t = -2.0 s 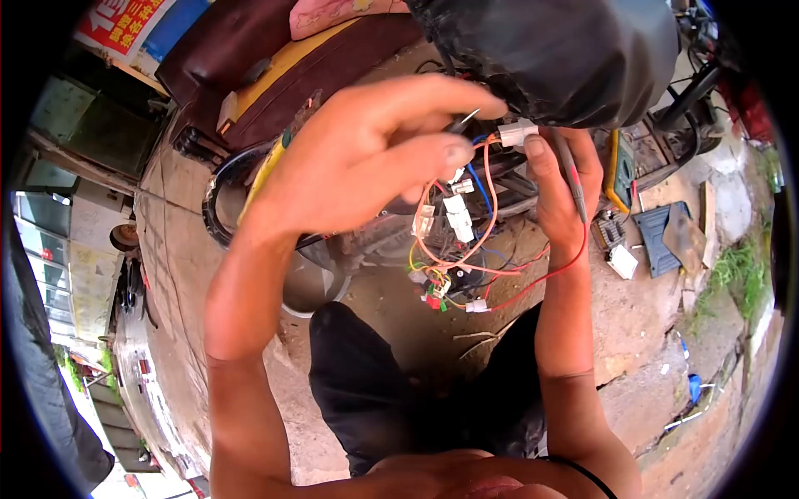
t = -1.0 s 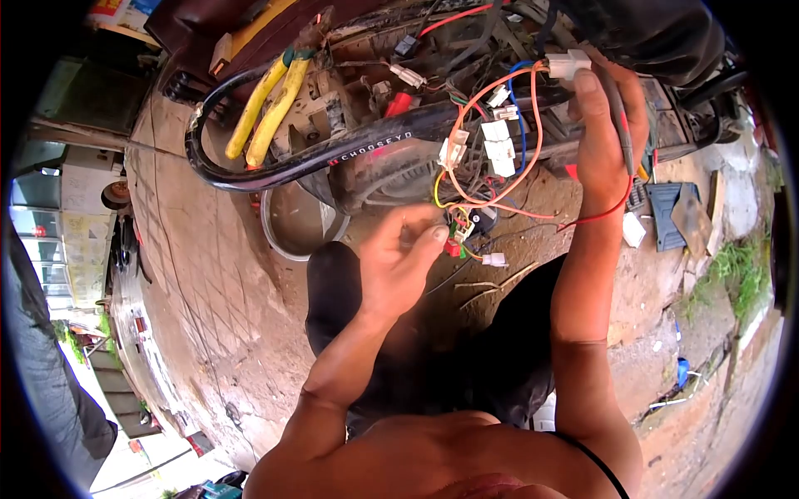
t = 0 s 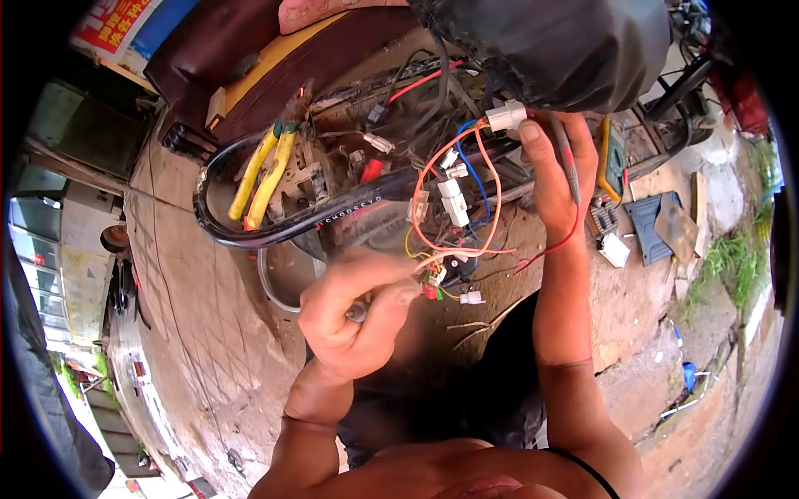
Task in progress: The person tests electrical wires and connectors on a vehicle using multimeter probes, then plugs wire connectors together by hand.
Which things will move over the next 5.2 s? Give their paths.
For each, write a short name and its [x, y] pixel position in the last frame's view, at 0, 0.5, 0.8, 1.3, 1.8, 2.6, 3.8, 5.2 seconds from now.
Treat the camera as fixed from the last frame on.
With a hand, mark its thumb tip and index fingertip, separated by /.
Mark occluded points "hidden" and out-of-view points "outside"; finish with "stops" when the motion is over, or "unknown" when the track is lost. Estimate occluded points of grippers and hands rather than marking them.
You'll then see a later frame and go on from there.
red and gray multimeter probe: [567, 156] [556, 231] [524, 243] [554, 226] [532, 230] [526, 237] [620, 182] [598, 152]
black and gray multimeter probe: [357, 311] [399, 284] [399, 255] hidden hidden hidden hidden hidden
white plastic wire connector: [506, 116] [505, 119] [505, 119] [505, 119] [505, 119] [505, 119] [505, 119] [516, 134]
long orange wire: [497, 200] [493, 180] [473, 177] [474, 173] [475, 169] [478, 174] [475, 181] [489, 156]
left hand: [403, 284]/[397, 264] [445, 260]/[449, 242] [451, 247]/[453, 225] [364, 227]/[447, 178] [433, 234]/[448, 189] [428, 236]/[446, 211] [443, 102]/[454, 100] [476, 122]/[490, 123]
right hand: [523, 126]/[531, 110] [496, 234]/[523, 199] [467, 240]/[484, 219] [494, 220]/[521, 196] [473, 224]/[497, 201] [467, 229]/[491, 203] [604, 167]/[588, 124] [608, 138]/[551, 127]

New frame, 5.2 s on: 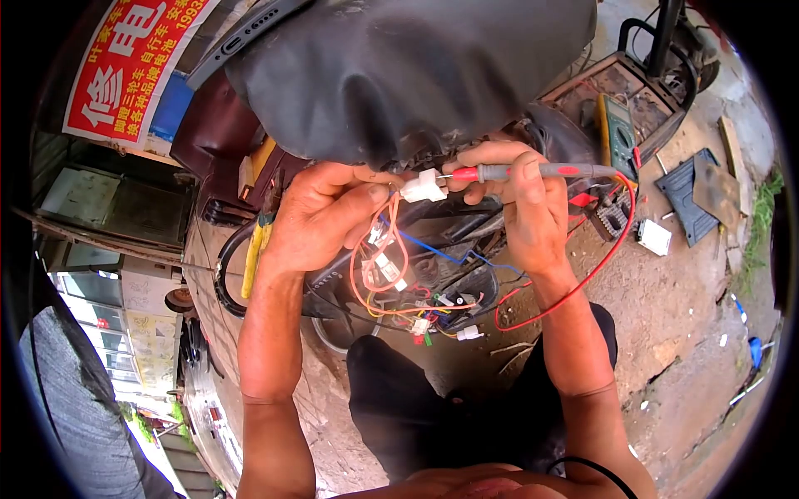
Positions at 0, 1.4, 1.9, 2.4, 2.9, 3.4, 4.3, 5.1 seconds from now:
red and gray multimeter probe: [524, 171] [531, 161] [526, 161] [516, 165] [513, 164] [506, 163] [506, 173] [399, 224]
black and gray multimeter probe: hidden hidden hidden [264, 217] [221, 204] [212, 205] [193, 243] hidden
white plastic wire connector: [422, 187] [428, 201] [427, 201] [419, 203] [420, 201] [437, 194] [471, 188] [326, 220]
long orange wire: [392, 225] [393, 227] [391, 235] [298, 270] [273, 242] [262, 226] [194, 237] [270, 261]
left hand: [381, 189]/[403, 181] [379, 197]/[405, 189] [385, 192]/[407, 185] [244, 197]/[265, 183] [176, 188]/[179, 163] [172, 190]/[177, 158] [168, 213]/[175, 191] [249, 226]/[264, 216]
right hand: [525, 152]/[462, 162] [497, 155]/[462, 183] [502, 152]/[460, 178] [500, 149]/[456, 184] [502, 146]/[459, 175] [515, 144]/[471, 163] [532, 149]/[482, 159] [364, 202]/[369, 206]

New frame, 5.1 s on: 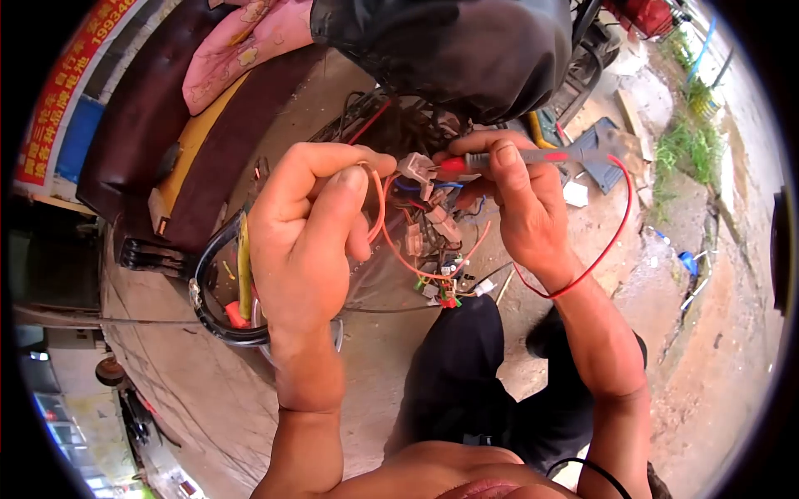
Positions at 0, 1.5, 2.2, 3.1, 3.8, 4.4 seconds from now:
red and gray multimeter probe: [514, 158] [509, 156] [511, 167] [526, 169] [483, 183] [512, 181]
white plastic wire connector: [418, 170] [424, 160] [427, 163] [431, 169] [432, 154] [468, 165]
long orange wire: [380, 212] [373, 220] [375, 218] [405, 216] [415, 201] [423, 188]
left hand: [351, 171]/[366, 160] [372, 162]/[390, 154] [373, 162]/[393, 156] [386, 177]/[407, 168] [415, 197]/[425, 197] [397, 204]/[397, 171]
right hand: [502, 138]/[453, 157] [464, 155]/[442, 147] [460, 166]/[445, 155] [501, 159]/[468, 155] [433, 170]/[441, 132] [478, 172]/[474, 157]

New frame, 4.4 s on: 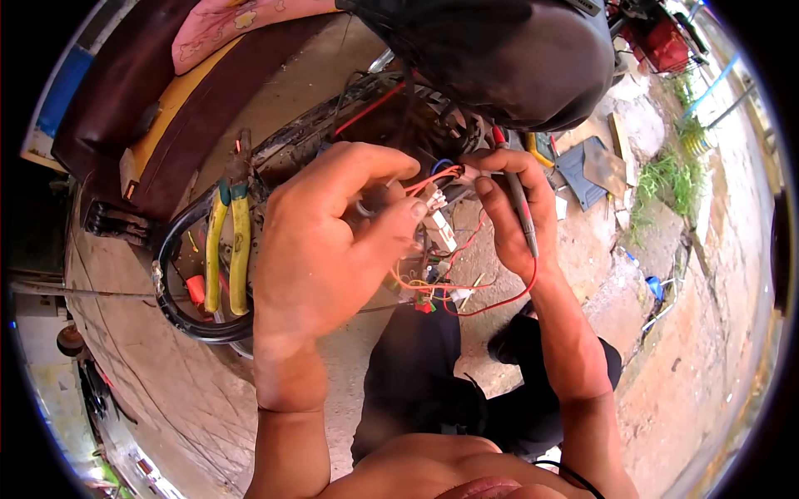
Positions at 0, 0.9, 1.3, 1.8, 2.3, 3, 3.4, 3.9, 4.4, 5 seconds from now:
red and gray multimeter probe: [518, 197] [507, 199] [532, 189] [507, 201] [507, 200] [514, 201] [515, 200] [523, 199] [543, 222] [572, 297]
white plastic wire connector: [474, 172] [479, 174] [495, 173] [483, 181] [484, 177] [488, 172] [488, 175] [492, 168] [487, 164] [480, 158]
long orange wire: [418, 187] [417, 175] [377, 219] [326, 279] stops
orange wire: [409, 284] [409, 284] [409, 284] [409, 284] [409, 284] [409, 284] [409, 284] [409, 284] [409, 284] [459, 259]
left hand: [401, 208]/[407, 170] [417, 196]/[412, 175] [466, 174]/[449, 159] [462, 174]/[468, 162] [464, 169]/[457, 165] [466, 149]/[459, 139] [466, 170]/[454, 161] [475, 138]/[466, 127] [488, 169]/[492, 159] [481, 267]/[476, 257]
right hand: [483, 181]/[483, 165] [475, 186]/[477, 161] [491, 184]/[499, 167] [471, 192]/[486, 170] [471, 186]/[483, 166] [474, 183]/[487, 160] [474, 182]/[487, 162] [480, 183]/[497, 156] [493, 191]/[507, 184] [542, 295]/[556, 286]

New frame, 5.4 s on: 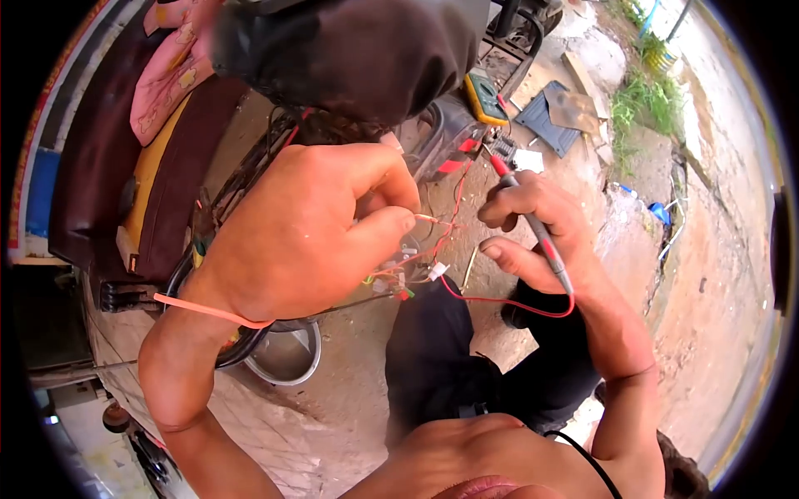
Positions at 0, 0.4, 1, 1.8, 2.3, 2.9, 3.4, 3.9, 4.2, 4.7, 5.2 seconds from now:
red and gray multimeter probe: [534, 222] [513, 238] [509, 253] [517, 240] [506, 239] [404, 181] [445, 168] [450, 145] [454, 142] [460, 135] [449, 141]
white plastic wire connector: [390, 142] [390, 142] [390, 142] [390, 142] [390, 142] [376, 150] [416, 157] [412, 154] stops
orange wire: [424, 218] [439, 227] [435, 260] [445, 245] [435, 236] [316, 262] [324, 266] [376, 242] stops
left hand: [395, 221]/[392, 217] [429, 236]/[431, 229] [409, 268]/[419, 259] [418, 248]/[429, 237] [396, 246]/[399, 237] [289, 186]/[285, 186] [310, 191]/[302, 192] [339, 162]/[341, 150] [340, 178]/[348, 155] [345, 174]/[353, 155] [353, 157]/[361, 139]
right hand: [488, 247]/[496, 217] [465, 247]/[473, 221] [464, 254]/[467, 245] [470, 252]/[474, 244] [468, 243]/[462, 245] [405, 179]/[362, 139] [409, 171]/[407, 150] [407, 164]/[407, 145] [410, 165]/[399, 150] [410, 161]/[401, 142] [407, 158]/[403, 141]

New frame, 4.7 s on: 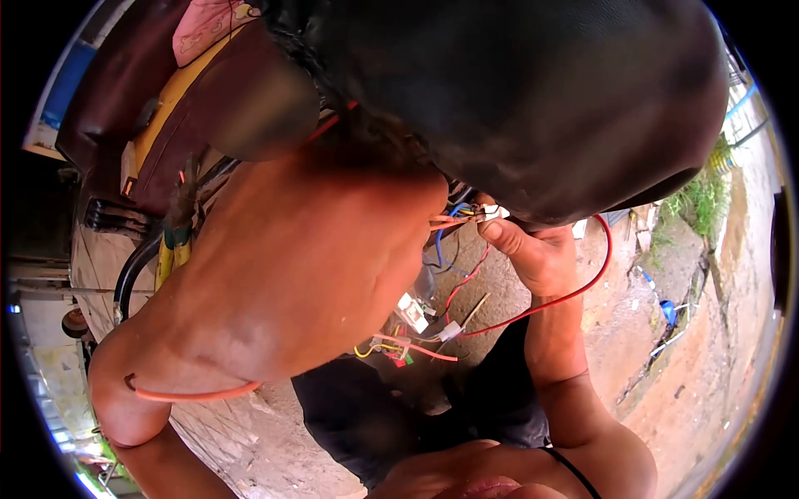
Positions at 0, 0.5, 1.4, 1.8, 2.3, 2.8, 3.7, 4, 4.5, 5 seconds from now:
red and gray multimeter probe: [562, 220] [548, 225] [544, 230] [547, 231] [546, 237] [542, 230] [549, 270] [483, 316] [611, 256] [565, 314]
white plastic wire connector: [492, 212] [491, 214] [485, 217] [488, 216] [492, 215] [496, 213] [471, 211] [471, 211] [471, 211] hidden
long orange wire: [200, 397] [200, 397] [200, 397] [200, 397] [200, 397] [200, 397] [200, 397] [200, 397] [599, 323] [554, 292]
left hand: [395, 233]/[417, 205] [418, 210]/[440, 185] [416, 212]/[438, 184] [447, 201]/[453, 178] [457, 189]/[460, 170] [456, 218]/[461, 177] [418, 199]/[426, 157] [426, 208]/[433, 167] [359, 269]/[332, 251] [459, 330]/[514, 310]
right hand: [484, 226]/[481, 192] [485, 223]/[488, 195] [476, 228]/[481, 196] [476, 229]/[479, 197] [471, 234]/[477, 203] [476, 230]/[477, 201] [481, 247]/[508, 203] [438, 283]/[440, 265] [566, 215]/[556, 238] [503, 295]/[518, 294]

